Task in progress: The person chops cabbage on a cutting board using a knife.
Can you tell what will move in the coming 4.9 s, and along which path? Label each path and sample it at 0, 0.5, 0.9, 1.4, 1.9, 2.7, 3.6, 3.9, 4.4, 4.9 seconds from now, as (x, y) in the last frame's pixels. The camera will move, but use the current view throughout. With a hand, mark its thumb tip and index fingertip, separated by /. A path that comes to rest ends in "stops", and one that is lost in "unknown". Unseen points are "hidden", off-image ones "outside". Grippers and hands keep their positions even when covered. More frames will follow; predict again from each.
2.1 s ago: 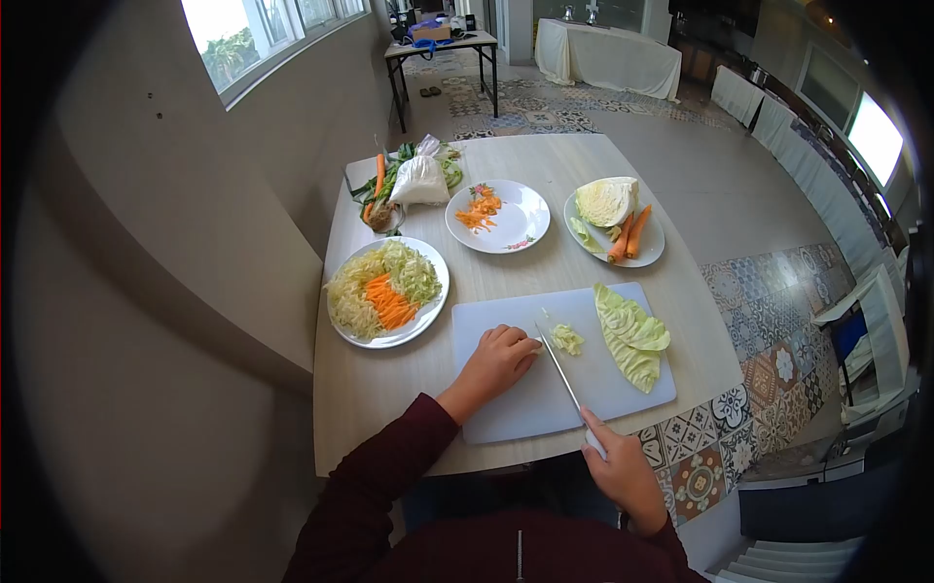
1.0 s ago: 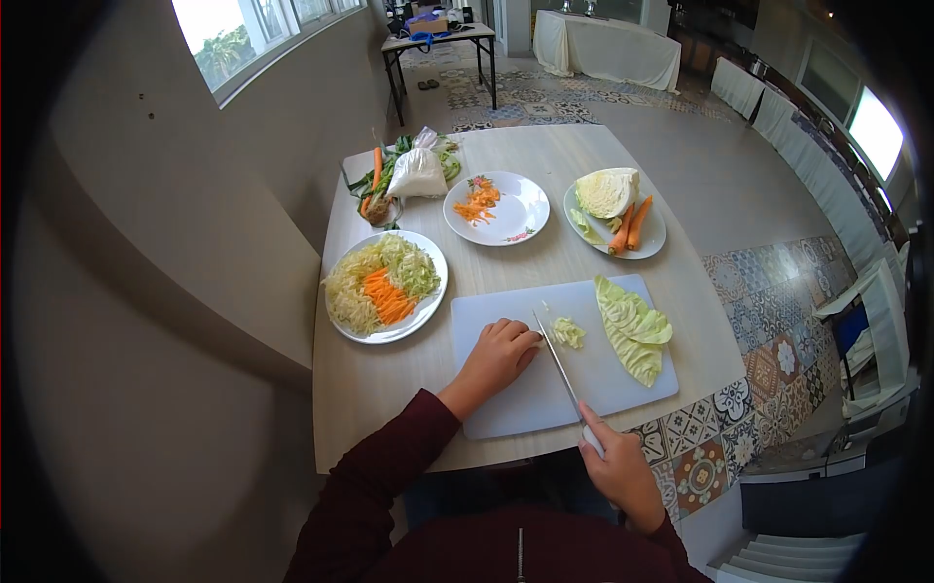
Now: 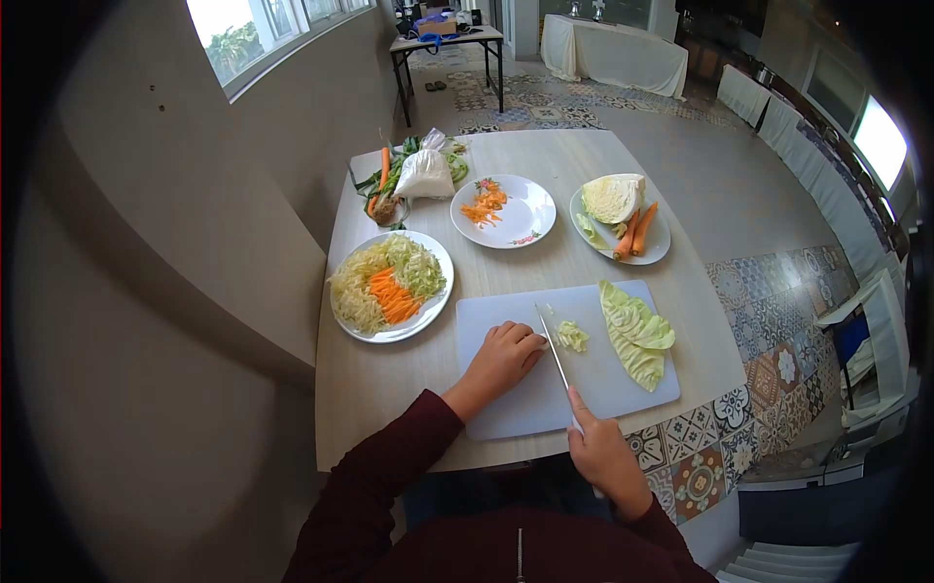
kitchen knife with white handle: (566, 386) (579, 409) (581, 408) (579, 404) (577, 403) (581, 413) (574, 404) (578, 402) (571, 393) (579, 396)
right hand: (571, 429)/(574, 386) (585, 458)/(587, 415) (588, 459)/(590, 416) (587, 453)/(590, 412) (584, 455)/(588, 413) (588, 462)/(588, 419) (581, 453)/(584, 407) (585, 449)/(585, 404) (575, 439)/(577, 396) (586, 437)/(586, 395)

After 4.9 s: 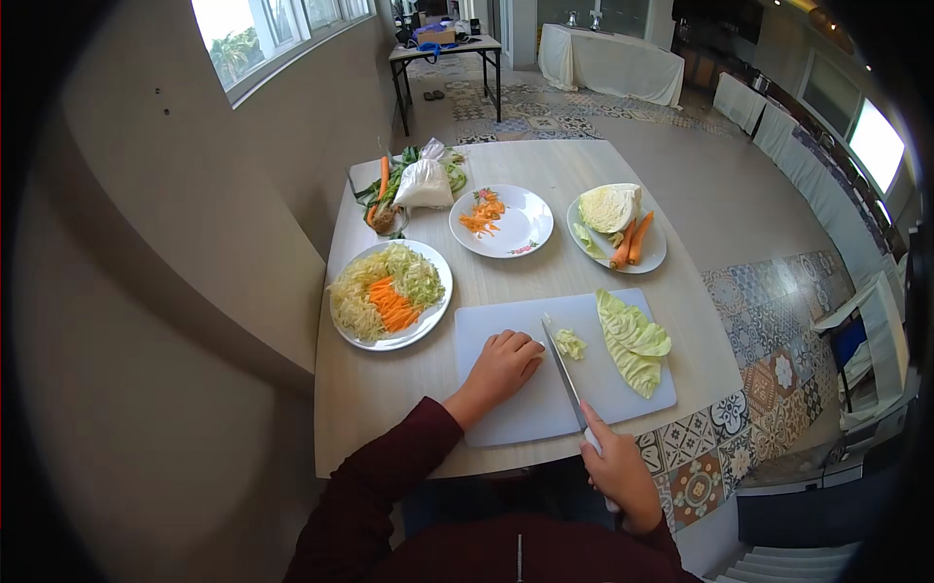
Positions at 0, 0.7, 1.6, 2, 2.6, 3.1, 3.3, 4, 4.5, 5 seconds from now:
right hand: (584, 442)/(584, 401) (577, 452)/(579, 410) (577, 458)/(580, 416) (566, 433)/(569, 392) (581, 444)/(581, 401) (582, 442)/(582, 402) (581, 441)/(582, 400) (577, 452)/(580, 411) (575, 453)/(579, 411) (567, 439)/(572, 397)

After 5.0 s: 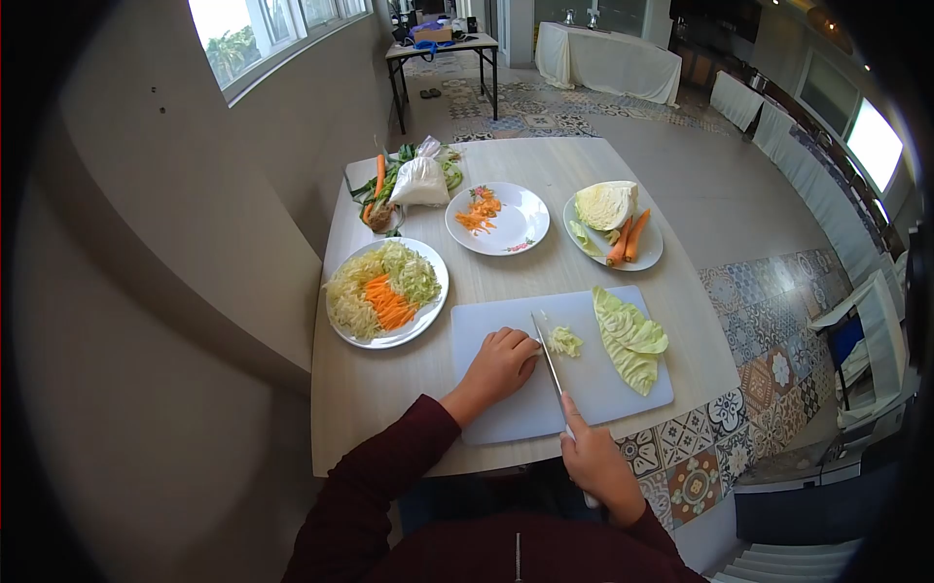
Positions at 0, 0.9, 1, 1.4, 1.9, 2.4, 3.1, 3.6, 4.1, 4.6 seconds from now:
kitchen knife with white handle: (560, 395) (561, 393) (565, 399) (570, 398) (573, 398) (572, 400) (574, 408) (565, 394) (575, 410) (569, 398)
right hand: (564, 437)/(568, 395) (562, 432)/(567, 389) (569, 441)/(572, 398) (576, 443)/(578, 399) (578, 441)/(581, 399) (577, 442)/(577, 400) (577, 453)/(581, 413) (571, 433)/(572, 394) (582, 457)/(583, 414) (575, 440)/(579, 397)

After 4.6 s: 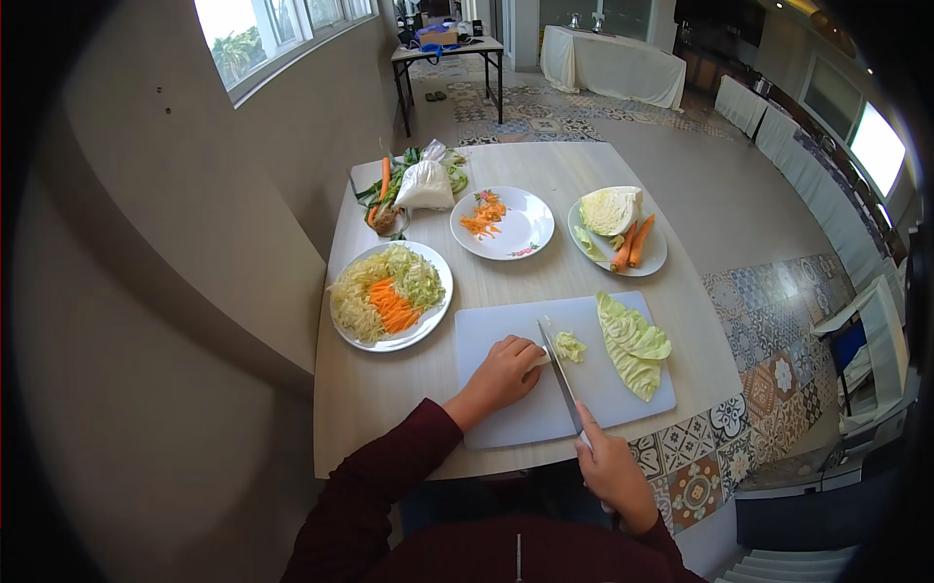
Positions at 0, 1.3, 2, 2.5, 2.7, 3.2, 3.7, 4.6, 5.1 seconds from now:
kitchen knife with white handle: (572, 404) (573, 405) (575, 408) (567, 399) (566, 398) (567, 399) (577, 404) (623, 418) (634, 430)
left hand: (535, 371)/(542, 356) (537, 371)/(544, 355) (539, 369)/(543, 356) (535, 370)/(543, 358) (534, 370)/(542, 359) (534, 370)/(541, 359) (536, 370)/(541, 357) (563, 352)/(560, 349) (535, 355)/(528, 345)
right hand: (577, 445)/(582, 403) (580, 449)/(583, 407) (582, 451)/(585, 409) (571, 441)/(575, 399) (570, 438)/(573, 397) (569, 440)/(572, 398) (591, 450)/(584, 408) (646, 466)/(632, 433) (654, 477)/(651, 444)

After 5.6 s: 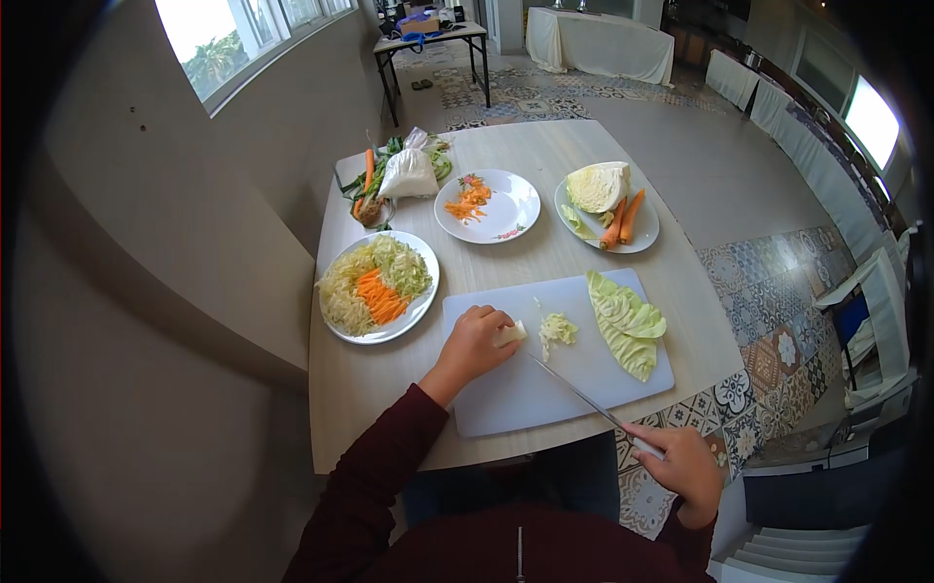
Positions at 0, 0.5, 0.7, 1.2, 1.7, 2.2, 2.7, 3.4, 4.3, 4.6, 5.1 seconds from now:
kitchen knife with white handle: (609, 417) (614, 391) (617, 394) (605, 392) (609, 336) (613, 337) (655, 350) (637, 396) (605, 381) (576, 378) (561, 382)
small pale cabbage chunk: (509, 334) (508, 336) (515, 337) (509, 336) (515, 334) (515, 335) (514, 342) hidden (522, 343) (525, 348) (523, 353)
left hand: (514, 344)/(508, 329) (512, 348)/(510, 330) (514, 350)/(514, 333) (514, 348)/(512, 329) (517, 347)/(515, 328) (517, 347)/(514, 328) (529, 308)/(531, 293) (539, 313)/(547, 311) (520, 359)/(525, 340) stops
right hand: (635, 456)/(627, 425) (632, 431)/(628, 401) (637, 433)/(633, 400) (625, 427)/(621, 397) (643, 376)/(625, 350) (652, 367)/(631, 352) (683, 399)/(677, 367) (652, 440)/(654, 409) (622, 422)/(621, 383) (593, 418)/(591, 377) (578, 429)/(572, 387)

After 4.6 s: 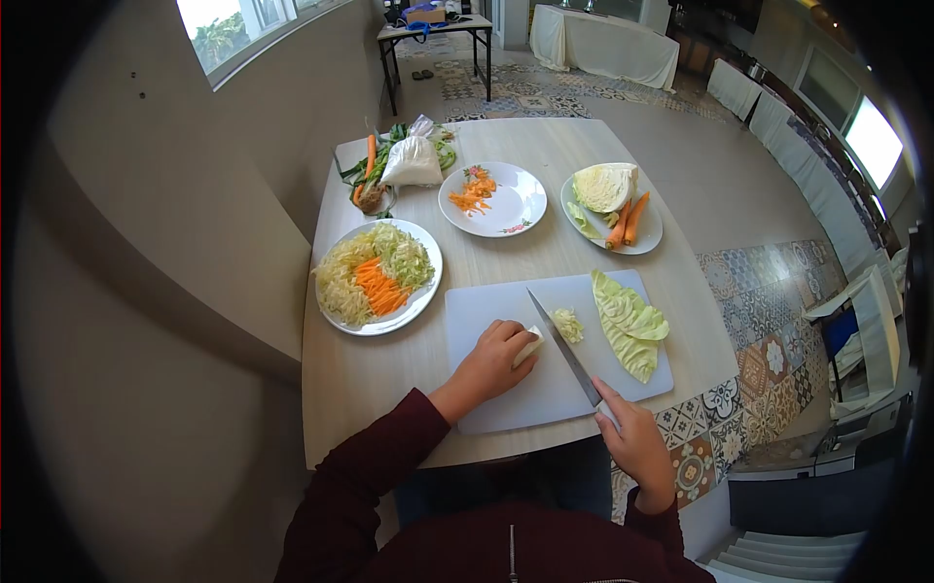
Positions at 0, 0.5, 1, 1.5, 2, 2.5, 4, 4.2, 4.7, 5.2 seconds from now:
kitchen knife with white handle: (582, 377) (566, 380) (568, 386) (567, 384) (570, 389) (588, 406) (596, 412) (588, 403) (574, 386) (578, 384)
right hand: (599, 418)/(597, 377) (582, 428)/(577, 387) (582, 434)/(577, 393) (581, 435)/(577, 393) (579, 440)/(575, 396) (601, 449)/(594, 407) (607, 456)/(601, 416) (598, 444)/(592, 404) (588, 433)/(580, 392) (591, 431)/(588, 388)

